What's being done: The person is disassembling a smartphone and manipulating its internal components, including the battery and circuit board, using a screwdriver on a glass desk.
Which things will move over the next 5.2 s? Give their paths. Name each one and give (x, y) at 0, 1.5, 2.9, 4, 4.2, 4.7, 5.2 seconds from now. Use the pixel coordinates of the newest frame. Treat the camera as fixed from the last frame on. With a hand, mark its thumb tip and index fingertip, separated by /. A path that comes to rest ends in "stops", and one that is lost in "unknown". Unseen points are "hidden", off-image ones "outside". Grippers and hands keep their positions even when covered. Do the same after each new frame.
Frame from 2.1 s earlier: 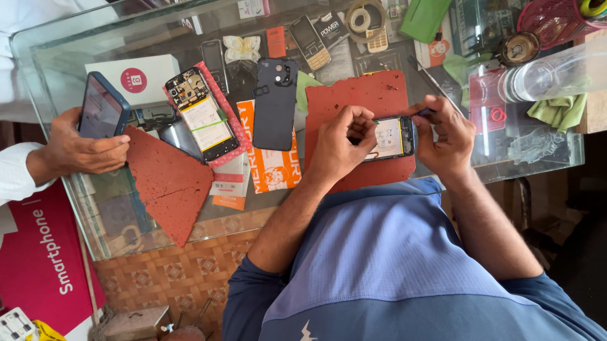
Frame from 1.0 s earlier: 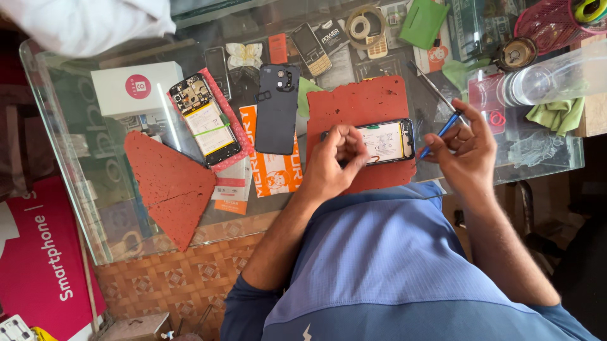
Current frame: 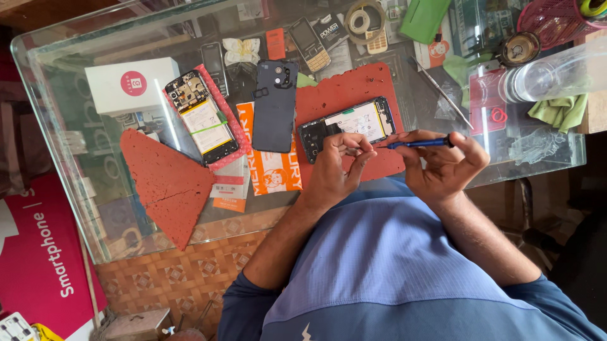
blue precision screwdriver: (417, 144) (396, 106) (393, 103) (392, 102) (387, 103) (397, 106) (406, 128)
left hand: (372, 153)/(353, 141) (362, 122)/(367, 95) (380, 81)/(376, 81) (349, 121)/(343, 114) (351, 123)/(341, 112) (359, 129)/(343, 118) (365, 132)/(347, 118)
right hand: (404, 147)/(452, 137) (395, 113)/(412, 98) (373, 114)/(408, 90) (375, 104)/(404, 81) (383, 113)/(396, 93) (387, 108)/(410, 92) (390, 137)/(435, 121)

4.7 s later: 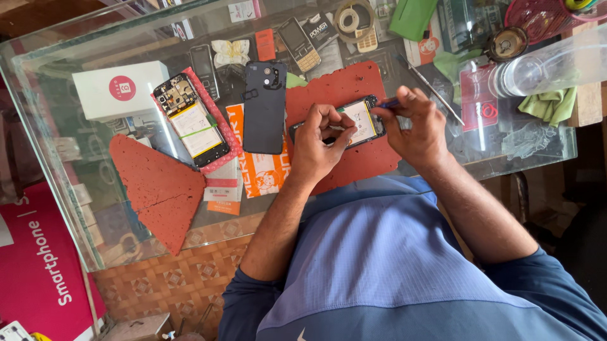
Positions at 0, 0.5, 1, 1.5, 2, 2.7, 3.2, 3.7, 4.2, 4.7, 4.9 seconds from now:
blue precision screwdriver: (390, 104) (399, 126) (378, 131) (408, 123) (426, 114) (425, 125) (415, 136) (402, 136) (397, 126) stops
left hand: (353, 129)/(337, 119) (359, 131)/(340, 118) (365, 132)/(344, 118) (352, 126)/(346, 112) (385, 129)/(380, 128) (374, 131)/(362, 122) (377, 138)/(355, 129) (383, 138)/(365, 121) (363, 136)/(376, 109) (346, 103)/(359, 86) (362, 71)/(363, 63)
right hand: (380, 106)/(402, 90) (384, 136)/(428, 119) (377, 140)/(393, 121) (406, 129)/(429, 110) (421, 122)/(451, 101) (416, 133)/(456, 112) (407, 141)/(448, 125) (398, 140)/(416, 126) (401, 130)/(412, 114) (388, 129)/(410, 117) (378, 134)/(409, 113)

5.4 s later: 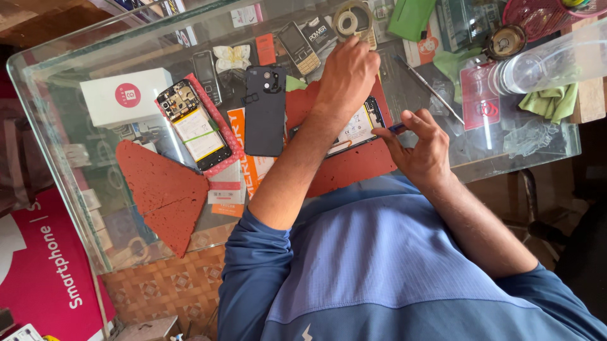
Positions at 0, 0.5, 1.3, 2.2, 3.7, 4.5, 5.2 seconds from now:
blue precision screwdriver: (396, 128) (393, 125) (416, 132) (388, 129) (386, 127) (390, 126) (391, 124)
left hand: (367, 63)/(367, 64) (363, 102)/(354, 101) (369, 145)/(348, 141) (364, 135)/(365, 123) (354, 71)/(353, 65) (359, 80)/(353, 76) (288, 143)/(277, 136)
right hand: (374, 127)/(411, 105) (385, 125)/(409, 104) (395, 140)/(445, 123) (389, 132)/(404, 116) (370, 132)/(392, 113) (374, 127)/(401, 102) (372, 126)/(401, 102)

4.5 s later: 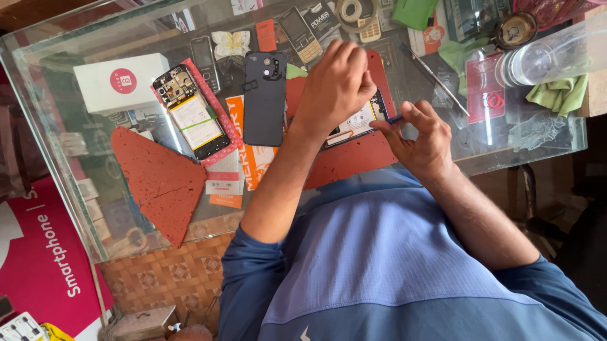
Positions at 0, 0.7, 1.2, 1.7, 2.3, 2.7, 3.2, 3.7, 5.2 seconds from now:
blue precision screwdriver: (395, 119) (396, 118) (384, 122) (392, 118) (377, 147) (372, 153) (355, 164) (362, 155) (338, 125)
opened smartphone with white battery and black board cover: (342, 120) (336, 121) (335, 120) (340, 120) (356, 121) stops
left hand: (365, 71)/(359, 67) (289, 135)/(278, 127) (288, 132)/(280, 131) (296, 131)/(287, 126) (346, 163)/(325, 148) (350, 160)/(325, 146) (348, 158)/(324, 142) (346, 153)/(320, 139) (324, 137)/(313, 115)
right hand: (378, 121)/(408, 95) (376, 120)/(408, 95) (384, 125)/(391, 110) (382, 121)/(400, 101) (366, 158)/(399, 135) (364, 161)/(396, 137) (349, 170)/(365, 158) (355, 160)/(377, 144) (343, 129)/(340, 115)

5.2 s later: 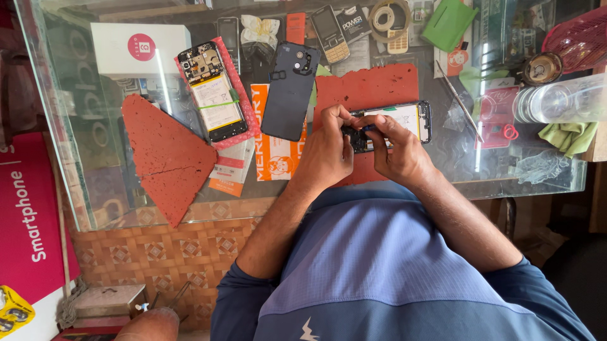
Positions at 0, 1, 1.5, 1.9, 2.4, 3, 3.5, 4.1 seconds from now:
dark blue phone back cover: (290, 92) (297, 91) (312, 89) stops
orange and white Mercury packet: (278, 141) (278, 141) (287, 135) (276, 153) (275, 159) (272, 171) (325, 195) (336, 181)
left hand: (347, 137)/(342, 113) (313, 120)/(274, 92) (316, 155)/(263, 117) (294, 173)/(251, 128) (296, 168)/(250, 131) (293, 171)/(259, 140) (348, 198)/(318, 155) (337, 171)/(339, 147)
right hand: (371, 131)/(379, 117) (360, 127)/(374, 102) (360, 131)/(368, 113) (355, 128)/(369, 107) (356, 128)/(370, 108) (355, 128)/(369, 112) stops

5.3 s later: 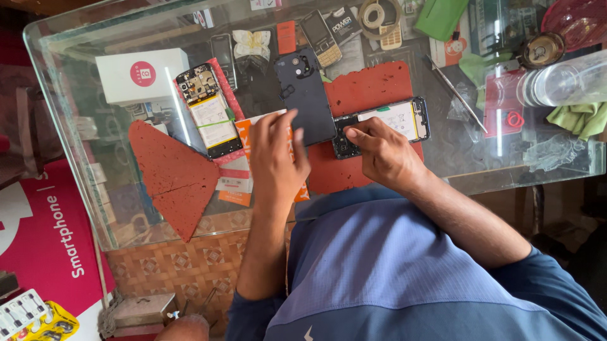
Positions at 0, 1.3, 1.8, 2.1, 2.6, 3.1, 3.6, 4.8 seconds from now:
blue precision screwdriver: (353, 135) (473, 124) (386, 161) (380, 165) (346, 153) (364, 122) (378, 119) (369, 152)
left hand: (300, 130)/(293, 111) (356, 110)/(342, 105) (352, 165)/(326, 155) (352, 165)/(326, 155) (343, 150)/(322, 137) (323, 142)/(319, 117) (307, 130)/(305, 128) (340, 163)/(316, 154)
right hand: (364, 141)/(348, 128) (447, 129)/(501, 117) (373, 170)/(414, 149) (371, 170)/(408, 162) (351, 158)/(354, 148) (361, 129)/(374, 110) (375, 127)/(394, 101) (362, 157)/(387, 144)

